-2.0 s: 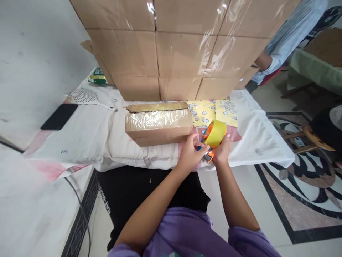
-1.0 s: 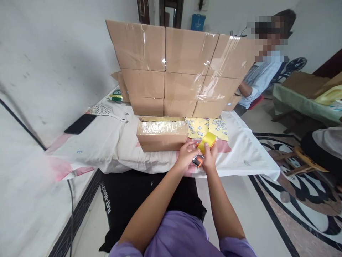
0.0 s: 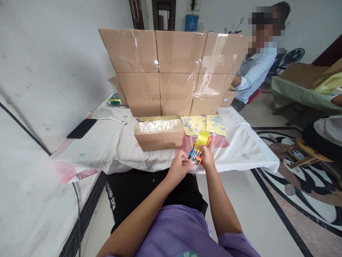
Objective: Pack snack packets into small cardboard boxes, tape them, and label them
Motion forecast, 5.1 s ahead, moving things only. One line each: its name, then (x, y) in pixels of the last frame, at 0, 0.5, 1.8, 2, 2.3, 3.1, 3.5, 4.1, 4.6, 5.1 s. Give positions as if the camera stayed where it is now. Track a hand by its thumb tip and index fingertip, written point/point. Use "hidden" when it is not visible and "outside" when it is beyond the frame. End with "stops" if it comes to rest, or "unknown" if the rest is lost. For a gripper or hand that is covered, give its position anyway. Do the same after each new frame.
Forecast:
tape dispenser with yellow roll: (199, 146) (198, 148) (219, 144) (218, 142) (217, 143) (218, 137) stops
strip of clear tape: hidden (189, 166) (152, 154) (154, 148) (151, 150) (152, 131) (152, 129) (154, 122) stops
left hand: (193, 163)/(187, 160) (191, 169)/(182, 166) (156, 154)/(149, 146) (153, 152)/(145, 142) (155, 155)/(148, 145) (147, 151)/(144, 145) (147, 148)/(146, 141) (152, 139)/(146, 129) stops
right hand: (200, 145)/(202, 140) (200, 146)/(204, 142) (226, 136)/(223, 136) (224, 134)/(223, 138) (220, 139)/(227, 142) (157, 116)/(162, 118) (157, 114)/(163, 116) (153, 110)/(159, 114) (158, 116)/(160, 119) (163, 117)/(162, 120)

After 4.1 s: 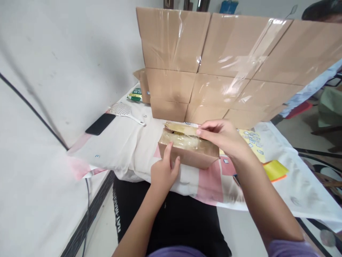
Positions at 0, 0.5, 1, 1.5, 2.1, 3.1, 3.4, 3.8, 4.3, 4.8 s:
small cardboard box: (189, 145) (189, 144) (186, 143) (186, 140) (186, 143) (185, 143) (182, 143) (186, 139) (185, 141) (185, 144)
strip of clear tape: (186, 141) (184, 137) (184, 137) (185, 133) hidden hidden hidden hidden hidden hidden
small white label sticker: hidden hidden hidden hidden hidden (251, 145) (257, 145) (264, 149) (217, 155) (212, 156)
left hand: (177, 159)/(171, 143) (178, 158)/(171, 142) (177, 159)/(172, 145) (196, 156)/(198, 144) (194, 155)/(196, 148) (192, 157)/(196, 150) (190, 158)/(195, 150) (193, 150)/(195, 144) (191, 155)/(192, 149) (191, 157)/(191, 150)
right hand: (194, 133)/(198, 136) (191, 134)/(192, 137) (195, 133)/(193, 136) (194, 135)/(194, 136) (272, 141)/(271, 143) (250, 148)/(253, 147) (256, 144)/(259, 145) (266, 146)/(265, 151) (219, 156)/(216, 158) (213, 158)/(209, 156)

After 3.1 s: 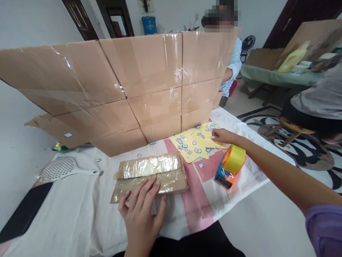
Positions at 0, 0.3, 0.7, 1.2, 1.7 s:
small cardboard box: (150, 177) (148, 180) (148, 173) (148, 180) (150, 185)
small white label sticker: (213, 137) (217, 136) (217, 150) (187, 171) (183, 174)
left hand: (160, 194)/(160, 185) (159, 197)/(159, 186) (159, 185)/(157, 177) (158, 194)/(156, 185) (158, 197)/(156, 187)
right hand: (214, 140)/(215, 138) (216, 135)/(218, 135) (217, 148)/(219, 151) (189, 171)/(188, 173) (185, 176)/(181, 175)

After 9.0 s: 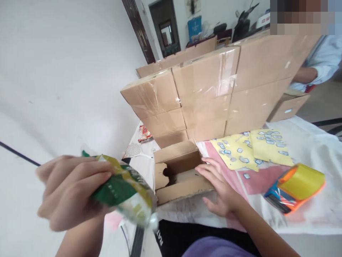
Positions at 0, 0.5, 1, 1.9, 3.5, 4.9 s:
small cardboard box: (181, 173) (186, 163) (183, 171) (176, 166) (179, 164) (189, 160)
green snack packet: hidden (135, 180) (156, 172) (177, 165) (177, 165) hidden
right hand: (206, 197)/(197, 174) (206, 196)/(195, 174) (206, 188)/(201, 171) (203, 187)/(197, 172) (209, 155)/(212, 155) unknown

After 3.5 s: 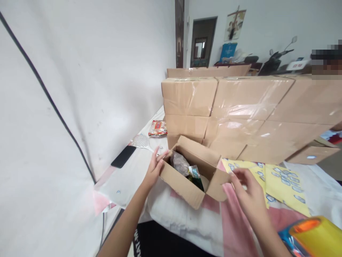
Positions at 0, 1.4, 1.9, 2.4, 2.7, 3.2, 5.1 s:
tape dispenser with yellow roll: (313, 239) (313, 239) (313, 239) (285, 219) (254, 219) (234, 221) (305, 249)
small cardboard box: (191, 171) (202, 172) (199, 171) (195, 172) stops
left hand: (161, 159)/(160, 147) (200, 172)/(192, 159) (204, 183)/(197, 164) (197, 183)/(197, 184) (267, 253)/(250, 212) (241, 229)/(231, 202) (181, 175)/(183, 179)

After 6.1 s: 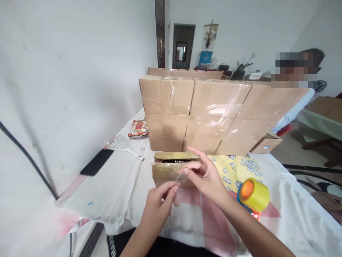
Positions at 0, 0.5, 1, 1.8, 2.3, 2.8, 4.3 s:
strip of clear tape: (180, 178) (183, 175) (195, 173) (177, 152) (177, 159) (177, 161) hidden
left hand: (176, 186)/(181, 186) (175, 185)/(164, 169) (171, 176)/(171, 168) (167, 173)/(176, 164) (167, 173)/(177, 171) (172, 180)/(180, 177) (181, 205)/(186, 205)
right hand: (184, 167)/(187, 149) (192, 158)/(197, 131) (203, 161)/(200, 132) (178, 150)/(178, 137) (178, 150)/(176, 134) (173, 151)/(178, 160) (218, 170)/(221, 169)

